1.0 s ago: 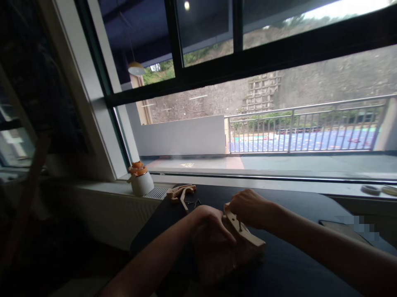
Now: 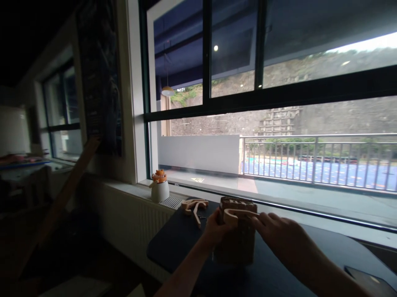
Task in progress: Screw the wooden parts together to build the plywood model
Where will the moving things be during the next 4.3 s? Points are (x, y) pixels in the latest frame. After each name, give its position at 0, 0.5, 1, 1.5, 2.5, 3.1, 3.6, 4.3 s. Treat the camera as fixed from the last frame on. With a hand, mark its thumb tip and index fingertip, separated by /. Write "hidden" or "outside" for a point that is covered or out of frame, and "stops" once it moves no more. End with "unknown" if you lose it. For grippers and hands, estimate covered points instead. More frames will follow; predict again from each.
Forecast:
wooden model base with curved leg: (237, 232) (239, 239) (239, 239) (254, 240) stops
black-handled screwdriver: hidden (257, 233) (265, 246) (288, 254) (288, 252) (283, 246) (288, 250) (283, 244)
left hand: (236, 228)/(230, 212) (230, 225)/(237, 213) (245, 241)/(247, 212) (263, 239)/(263, 210) (270, 240)/(263, 209) (270, 242)/(264, 210) (269, 239)/(281, 227) (271, 238)/(274, 238)
right hand: (275, 231)/(256, 227) (276, 245)/(257, 237) (278, 256)/(268, 255) (290, 256)/(282, 253) (286, 251)/(278, 239) (283, 247)/(284, 253) (288, 252)/(286, 242) (299, 259)/(285, 245)

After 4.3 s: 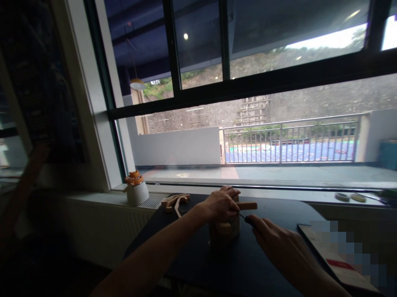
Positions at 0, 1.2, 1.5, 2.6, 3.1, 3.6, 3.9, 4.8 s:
wooden model base with curved leg: (225, 224) (224, 222) (224, 223) (231, 208) stops
black-handled screwdriver: (247, 219) (246, 222) (248, 222) (234, 225) stops
left hand: (238, 217)/(242, 216) (231, 219)/(233, 186) (232, 220)/(234, 186) (226, 223)/(220, 207) (227, 226)/(221, 208) stops
right hand: (259, 229)/(249, 220) (263, 233)/(249, 221) (257, 231)/(249, 221) (250, 239)/(235, 224) (238, 231)/(234, 227) (242, 233)/(235, 232) (236, 229)/(235, 235) (235, 227)/(236, 234)

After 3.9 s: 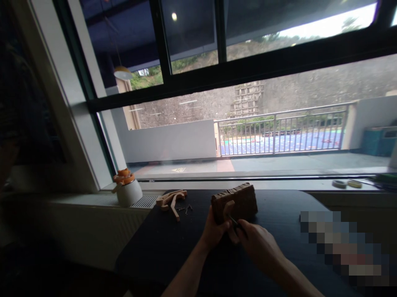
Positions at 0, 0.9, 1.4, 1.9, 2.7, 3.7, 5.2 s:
right hand: (240, 227)/(240, 233) (239, 225)/(240, 232) (241, 228)/(239, 232) (244, 226)/(238, 227) (238, 227)/(237, 228) (243, 229)/(243, 228) (249, 233)/(248, 238)

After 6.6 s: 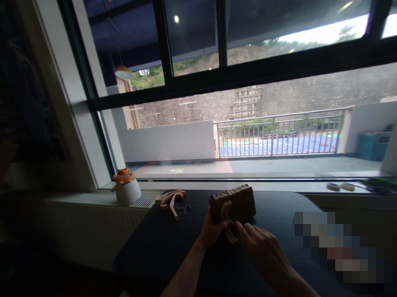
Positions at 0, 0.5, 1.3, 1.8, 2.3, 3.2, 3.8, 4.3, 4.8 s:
right hand: (250, 235)/(236, 225) (242, 230)/(239, 223) (242, 229)/(241, 226) (249, 233)/(244, 238) (247, 230)/(238, 223) (245, 231)/(239, 224) (247, 232)/(240, 225) (247, 235)/(237, 227) (247, 236)/(236, 228)

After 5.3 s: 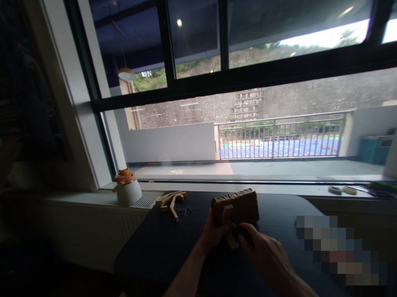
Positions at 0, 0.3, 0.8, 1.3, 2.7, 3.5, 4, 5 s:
right hand: (244, 235)/(240, 225) (249, 239)/(239, 235) (246, 237)/(240, 231) (242, 230)/(239, 231) (244, 239)/(236, 232) (245, 239)/(237, 234) (244, 236)/(244, 244) (246, 238)/(241, 229)

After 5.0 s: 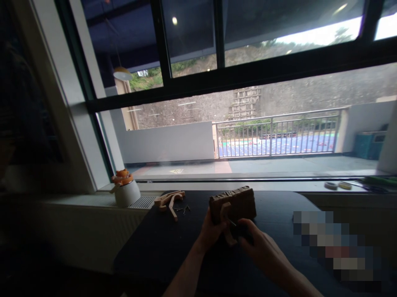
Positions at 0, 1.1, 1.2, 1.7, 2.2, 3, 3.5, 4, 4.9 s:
wooden model base with curved leg: (233, 207) (233, 207) (233, 207) (229, 199) (225, 199) stops
black-handled screwdriver: (241, 229) (236, 228) (238, 229) (237, 209) (232, 218) (236, 216) stops
left hand: (228, 223)/(221, 207) (228, 223)/(220, 207) (228, 223)/(220, 207) (224, 212)/(218, 200) (221, 211)/(215, 199) stops
right hand: (244, 234)/(239, 226) (245, 235)/(237, 232) (243, 235)/(239, 234) (238, 212)/(237, 210) (236, 222)/(232, 217) (237, 220)/(234, 215) (237, 219)/(235, 212) (238, 217)/(238, 217) (237, 217)/(237, 218)

